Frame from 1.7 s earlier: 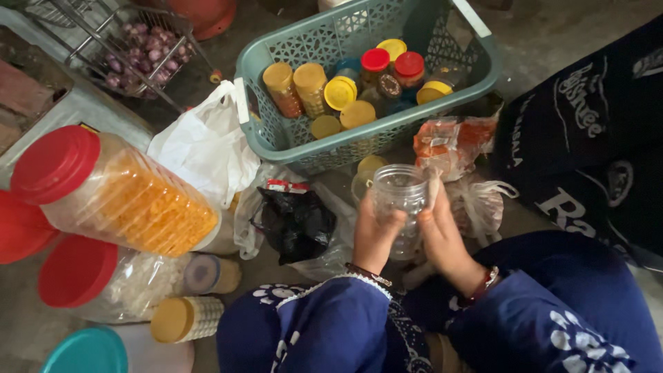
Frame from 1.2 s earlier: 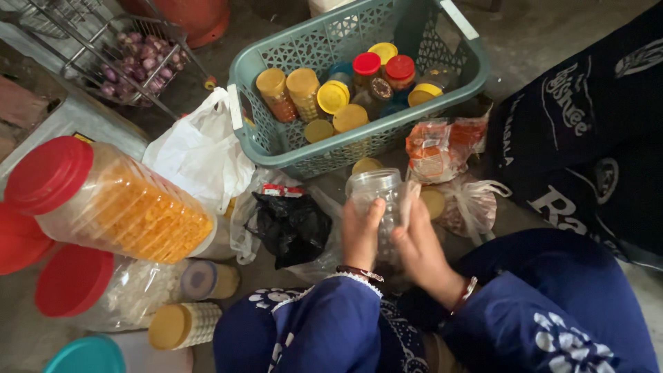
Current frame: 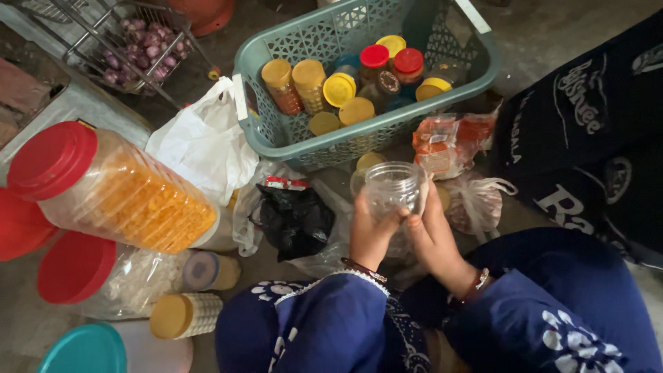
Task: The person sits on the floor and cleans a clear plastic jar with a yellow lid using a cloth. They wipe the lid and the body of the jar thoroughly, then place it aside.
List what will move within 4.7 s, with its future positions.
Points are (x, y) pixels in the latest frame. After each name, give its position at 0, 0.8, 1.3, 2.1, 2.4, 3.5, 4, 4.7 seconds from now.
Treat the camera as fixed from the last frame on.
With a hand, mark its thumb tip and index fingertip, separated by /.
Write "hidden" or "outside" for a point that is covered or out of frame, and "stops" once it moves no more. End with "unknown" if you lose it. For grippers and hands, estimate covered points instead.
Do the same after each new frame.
clear textured plastic jar: (394, 202) (347, 195) (363, 196) (372, 197) (379, 199) (403, 200) (406, 202) (405, 194)
beige wiping cloth: (421, 207) (380, 225) (397, 255) (406, 227) (407, 248) (429, 234) (427, 244) (420, 254)
left hand: (405, 207)/(383, 182) (328, 188)/(343, 179) (336, 196)/(347, 175) (370, 194)/(359, 173) (379, 195)/(375, 176) (423, 214)/(377, 177) (416, 218)/(382, 179) (412, 211)/(373, 175)
right hand: (413, 216)/(423, 175) (388, 244)/(376, 213) (392, 223)/(384, 213) (398, 217)/(402, 185) (406, 210)/(404, 186) (441, 188)/(423, 164) (439, 187)/(420, 172) (399, 206)/(408, 174)

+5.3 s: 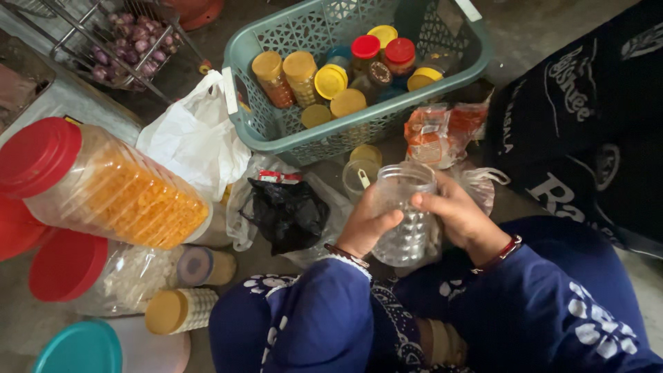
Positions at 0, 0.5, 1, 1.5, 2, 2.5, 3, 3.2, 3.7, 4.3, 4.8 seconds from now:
clear textured plastic jar: (405, 212) (408, 203) (406, 205) (408, 202) (406, 199) (404, 217) (403, 192) (405, 207) (410, 194) (416, 211) (409, 219)
beige wiping cloth: (435, 236) (428, 248) (432, 244) (431, 242) (431, 238) (436, 239) (420, 247) (428, 243) (423, 249) (448, 232) (439, 240)
left hand: (399, 215)/(407, 180) (421, 228)/(388, 168) (418, 230)/(392, 170) (421, 226)/(387, 171) (419, 220)/(375, 172) (406, 232)/(397, 171) (412, 222)/(376, 169) (417, 225)/(390, 166) (427, 229)/(376, 173) (423, 228)/(407, 176) (413, 237)/(407, 179)
right hand: (415, 195)/(402, 172) (415, 196)/(409, 165) (419, 196)/(407, 167) (415, 196)/(410, 162) (415, 186)/(413, 159) (425, 203)/(405, 176) (400, 206)/(409, 163) (416, 202)/(407, 171) (411, 193)/(416, 161) (432, 187)/(415, 164) (432, 208)/(411, 172)

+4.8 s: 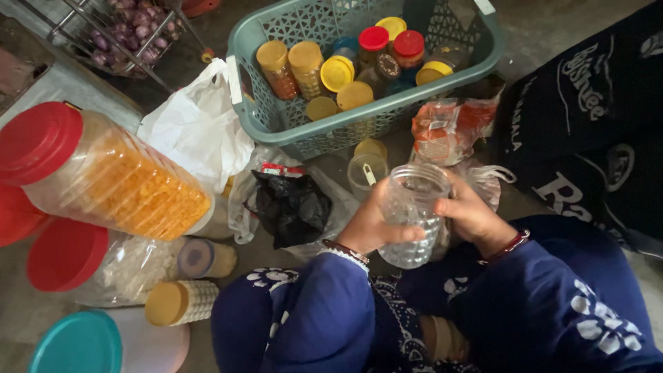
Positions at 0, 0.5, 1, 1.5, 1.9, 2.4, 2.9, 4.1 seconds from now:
clear textured plastic jar: (413, 214) (386, 178) (395, 210) (400, 192) (404, 198) (398, 184) (386, 182) (381, 174)
beige wiping cloth: (443, 236) (420, 223) (438, 221) (434, 223) stops
small white plastic spoon: (369, 174) (369, 174) (369, 174) (369, 174) (369, 174) hidden hidden (402, 176)
left hand: (418, 233)/(412, 174) (391, 210)/(368, 153) (395, 219)/(398, 174) (410, 214)/(370, 157) (418, 219)/(395, 165) (409, 211)/(381, 156) (376, 204)/(364, 155) (382, 195)/(352, 153)
right hand: (437, 203)/(415, 168) (411, 194)/(409, 176) (425, 195)/(423, 191) (423, 182)/(427, 178) (430, 185)/(433, 185) (435, 166)/(454, 151) (397, 220)/(399, 162) (451, 163)/(430, 162)

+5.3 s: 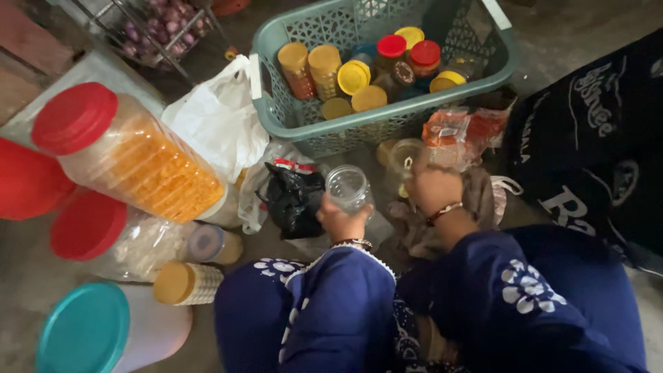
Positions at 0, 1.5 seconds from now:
clear textured plastic jar: (347, 191) (379, 193)
left hand: (371, 208)/(326, 191) (272, 174)/(275, 184)
right hand: (410, 177)/(427, 156) (313, 194)/(318, 198)

